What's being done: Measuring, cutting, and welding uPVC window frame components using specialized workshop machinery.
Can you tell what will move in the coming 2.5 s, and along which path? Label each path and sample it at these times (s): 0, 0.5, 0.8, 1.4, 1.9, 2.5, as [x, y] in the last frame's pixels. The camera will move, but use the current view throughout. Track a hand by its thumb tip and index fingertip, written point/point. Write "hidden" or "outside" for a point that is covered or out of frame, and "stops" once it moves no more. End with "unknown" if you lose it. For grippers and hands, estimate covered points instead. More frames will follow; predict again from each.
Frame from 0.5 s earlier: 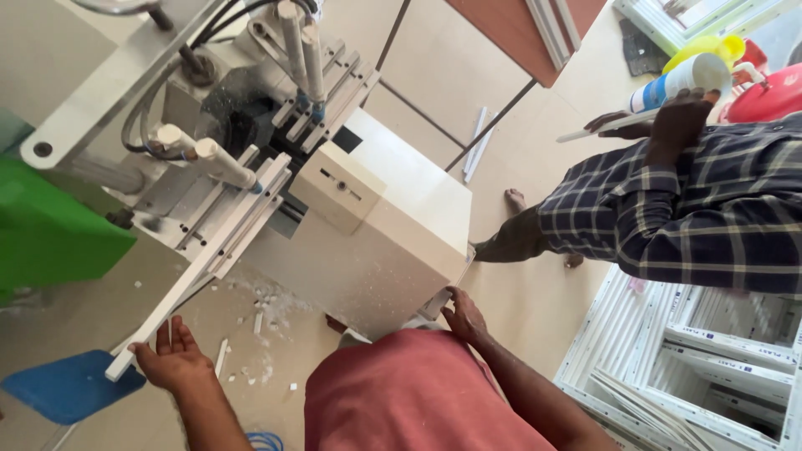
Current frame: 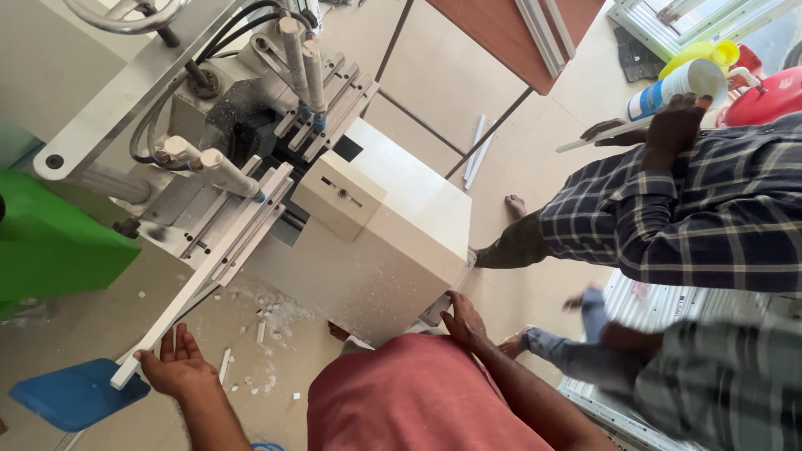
left hand: [132, 360]/[153, 340] [135, 356]/[145, 343] [132, 357]/[142, 344] [246, 365]/[253, 354] [329, 424]/[328, 424] [351, 433]/[349, 431]
right hand: [442, 315]/[449, 292] [439, 321]/[442, 291] [445, 318]/[440, 297] [446, 317]/[435, 290] stops

